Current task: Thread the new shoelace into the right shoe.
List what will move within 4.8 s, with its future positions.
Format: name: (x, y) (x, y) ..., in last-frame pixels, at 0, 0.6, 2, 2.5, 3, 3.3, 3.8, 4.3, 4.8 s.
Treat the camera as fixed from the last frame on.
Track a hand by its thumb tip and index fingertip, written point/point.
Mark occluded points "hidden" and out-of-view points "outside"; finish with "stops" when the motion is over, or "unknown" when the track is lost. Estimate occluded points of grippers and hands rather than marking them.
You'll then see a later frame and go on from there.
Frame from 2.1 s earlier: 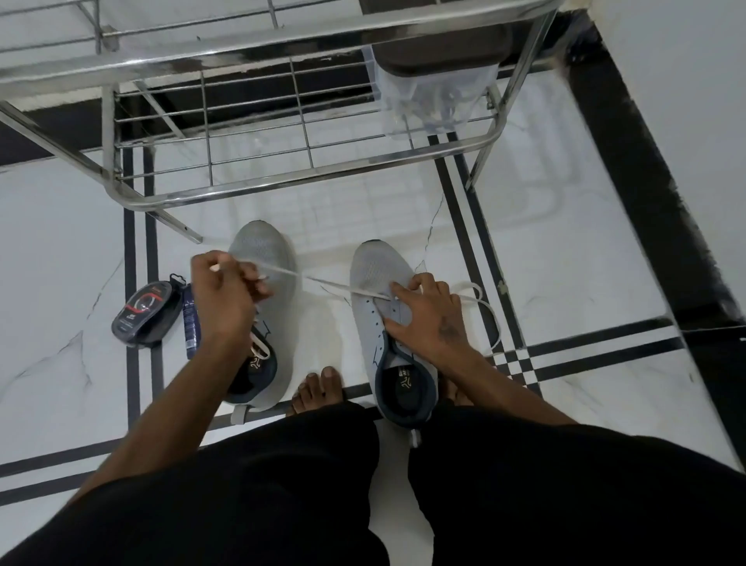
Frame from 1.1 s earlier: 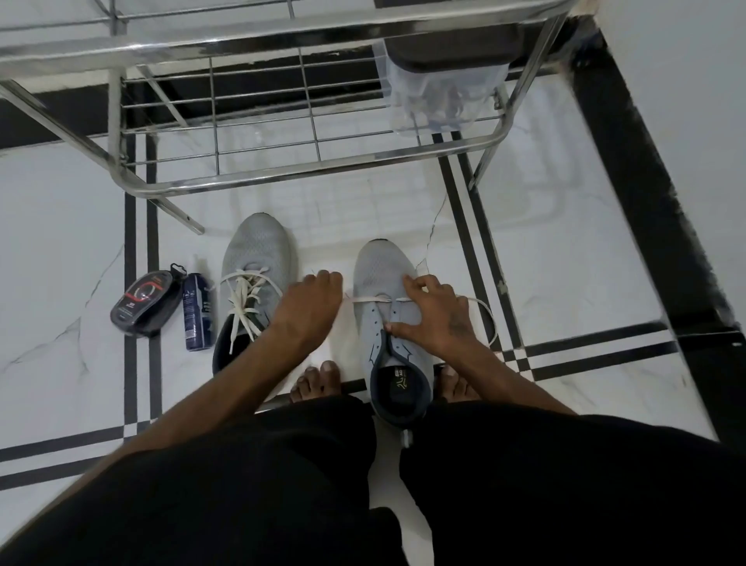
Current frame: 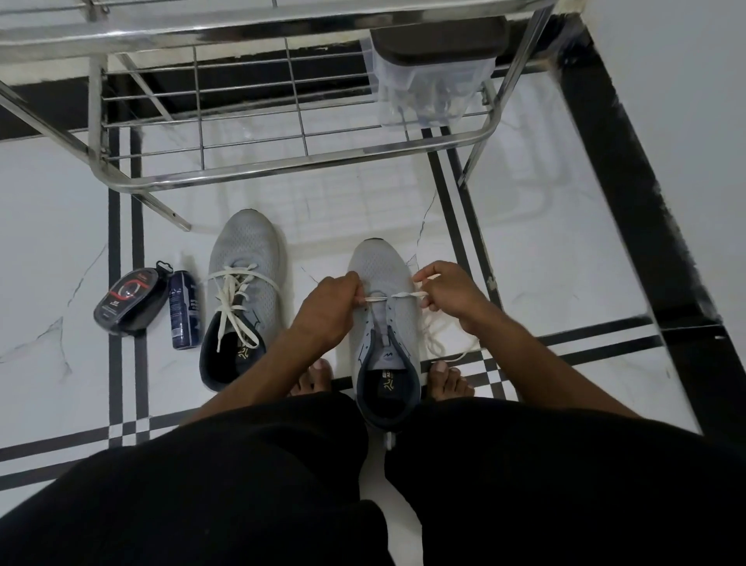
white shoelace: (396, 296) (397, 294) (385, 296) (380, 296) (383, 295) (389, 297) (400, 291) (407, 303) (399, 304)
left hand: (348, 301)/(355, 299) (343, 292)/(340, 292) (326, 280)/(332, 289) (295, 278)/(303, 279) (302, 281)/(309, 284) (314, 289)/(316, 293) (301, 255)/(291, 268) (340, 262)/(334, 276) (359, 276)/(360, 278)
right hand: (429, 285)/(415, 285) (437, 290)/(427, 293) (418, 288)/(404, 294) (403, 294)/(400, 295) (418, 297)/(410, 300) (417, 296)/(407, 299) (409, 254)/(408, 259) (421, 267)/(416, 272) (397, 281)/(386, 272)

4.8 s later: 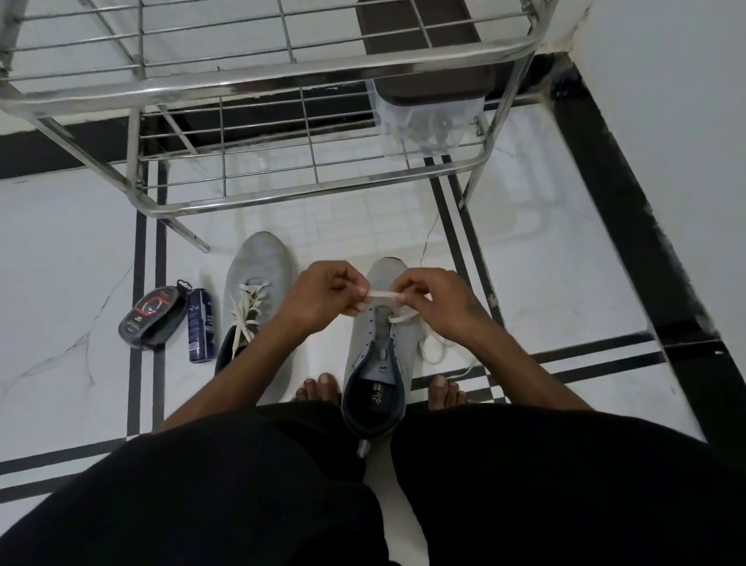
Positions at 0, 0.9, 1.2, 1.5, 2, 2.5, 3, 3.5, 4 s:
white shoelace: (402, 317) (394, 317) (393, 317) (374, 314) (372, 313) (386, 316) (370, 300) (391, 314) (381, 307)
left hand: (364, 291)/(365, 294) (373, 321)/(368, 307) (369, 322)/(368, 307) (368, 318)/(363, 298) (363, 322)/(361, 300) (366, 310)/(371, 303) (253, 251)/(256, 256) (361, 307)/(363, 303) (343, 311)/(349, 278)
right hand: (400, 296)/(390, 288) (380, 319)/(383, 312) (380, 311)/(388, 308) (379, 313)/(392, 310) (380, 313)/(373, 303) (383, 318)/(376, 296) (382, 322)/(398, 283) stops

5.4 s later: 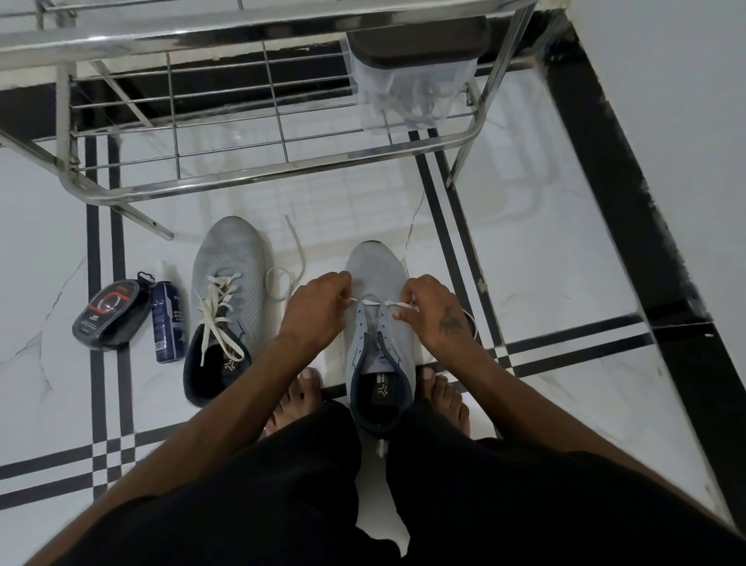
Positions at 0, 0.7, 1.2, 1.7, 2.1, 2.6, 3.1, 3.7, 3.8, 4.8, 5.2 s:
white shoelace: (382, 303) (367, 306) (337, 268) (497, 85) outside outside outside (397, 350) (392, 331) (378, 300) (383, 300)
gray sneaker, mostly unlaced: (379, 336) (385, 353) (385, 353) (385, 353) (385, 353) (385, 353) (385, 353) (385, 353) (385, 353) (378, 336) (372, 335)
left hand: (342, 302)/(341, 302) (304, 269)/(302, 269) (307, 95)/(293, 83) unknown
right hand: (395, 311)/(406, 305) (423, 251)/(419, 257) outside/(465, 12) unknown

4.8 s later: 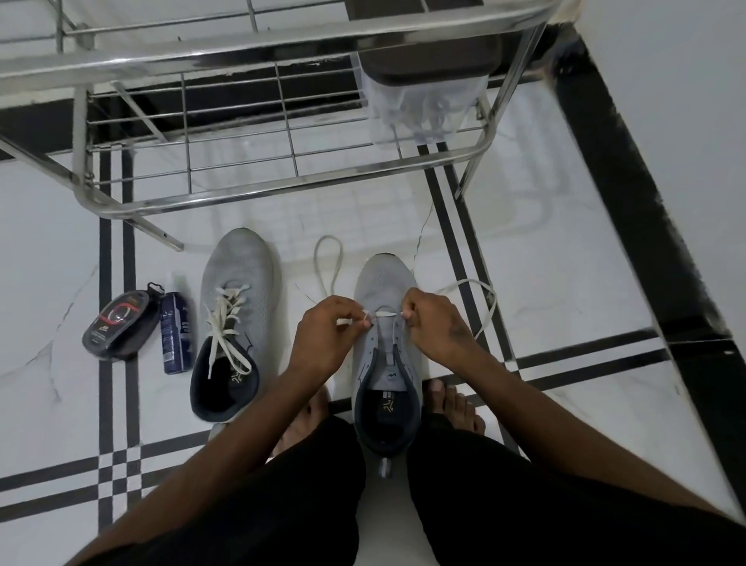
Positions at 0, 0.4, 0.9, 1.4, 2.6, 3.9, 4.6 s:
white shoelace: (386, 313) (391, 313) (385, 313) (377, 309) (380, 310) (394, 296) (393, 295)
gray sneaker, mostly unlaced: (386, 350) (380, 349) (375, 350) (372, 352) (372, 352) (384, 332) (380, 332)
left hand: (367, 321)/(366, 322) (371, 315)/(368, 320) (364, 312)/(361, 315) (357, 261)/(354, 260) (360, 274)/(357, 284) (381, 300)/(388, 300) (380, 302)/(384, 303)
right hand: (417, 320)/(409, 320) (423, 322)/(415, 324) (410, 309)/(405, 317) (385, 262)/(374, 256) (378, 287)/(394, 284) (408, 313)/(395, 301) (409, 299)/(396, 302)

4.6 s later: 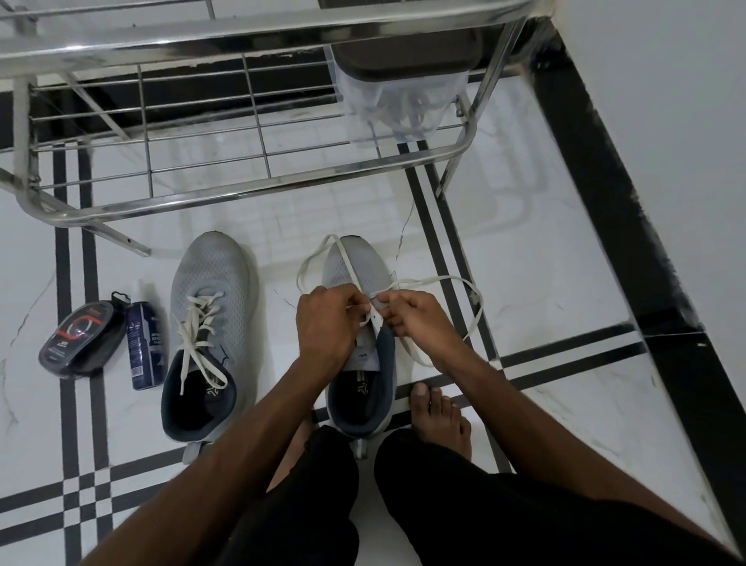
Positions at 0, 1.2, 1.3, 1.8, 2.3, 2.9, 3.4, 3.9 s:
white shoelace: (375, 298) (362, 300) (363, 301) (363, 301) (361, 300) (405, 294) (383, 314) (390, 328)
gray sneaker, mostly unlaced: (362, 337) (356, 338) (356, 336) (351, 335) (352, 333) (354, 352) stops
left hand: (362, 306)/(367, 307) (328, 328)/(321, 302) (325, 326)/(317, 301) (316, 326)/(309, 306) (320, 328)/(311, 305) (371, 306)/(374, 298) (323, 322)/(325, 337) (329, 390)/(329, 402)
right hand: (392, 302)/(378, 304) (399, 324)/(400, 326) (430, 330)/(432, 336) (421, 315)/(424, 322) (395, 311)/(399, 316) (410, 279)/(397, 263) (426, 289)/(419, 281) (424, 339)/(419, 329)

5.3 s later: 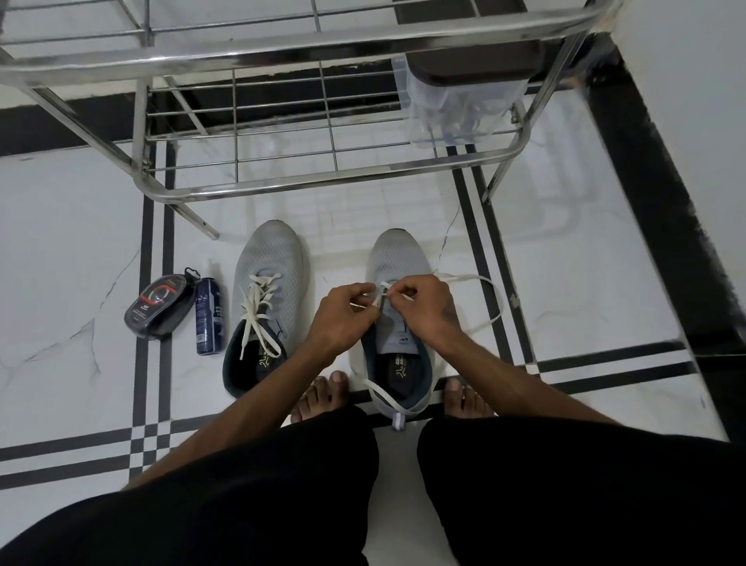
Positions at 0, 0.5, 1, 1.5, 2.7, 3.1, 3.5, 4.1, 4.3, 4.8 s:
white shoelace: (384, 291) (387, 293) (373, 302) (388, 302) (389, 292) (377, 304) (402, 289) (410, 290) (410, 290) (410, 301)
gray sneaker, mostly unlaced: (397, 326) (400, 324) (405, 328) (405, 332) (407, 325) (420, 322) (420, 322) (420, 322) (420, 322) (410, 321)
left hand: (377, 303)/(374, 285) (379, 299)/(376, 304) (242, 266)/(239, 260) (337, 299)/(339, 295) (351, 306)/(356, 287) (382, 258)/(389, 240) (320, 283)/(331, 281) (384, 290)/(383, 291) (408, 296)/(411, 271) (395, 296)/(395, 297)
right hand: (392, 294)/(385, 297) (394, 306)/(382, 311) (399, 314)/(414, 296) (403, 325)/(406, 288) (417, 298)/(426, 291) (363, 340)/(354, 344) (456, 287)/(447, 293) (434, 287)/(432, 291) (421, 294)/(417, 290) (417, 325)/(411, 317)

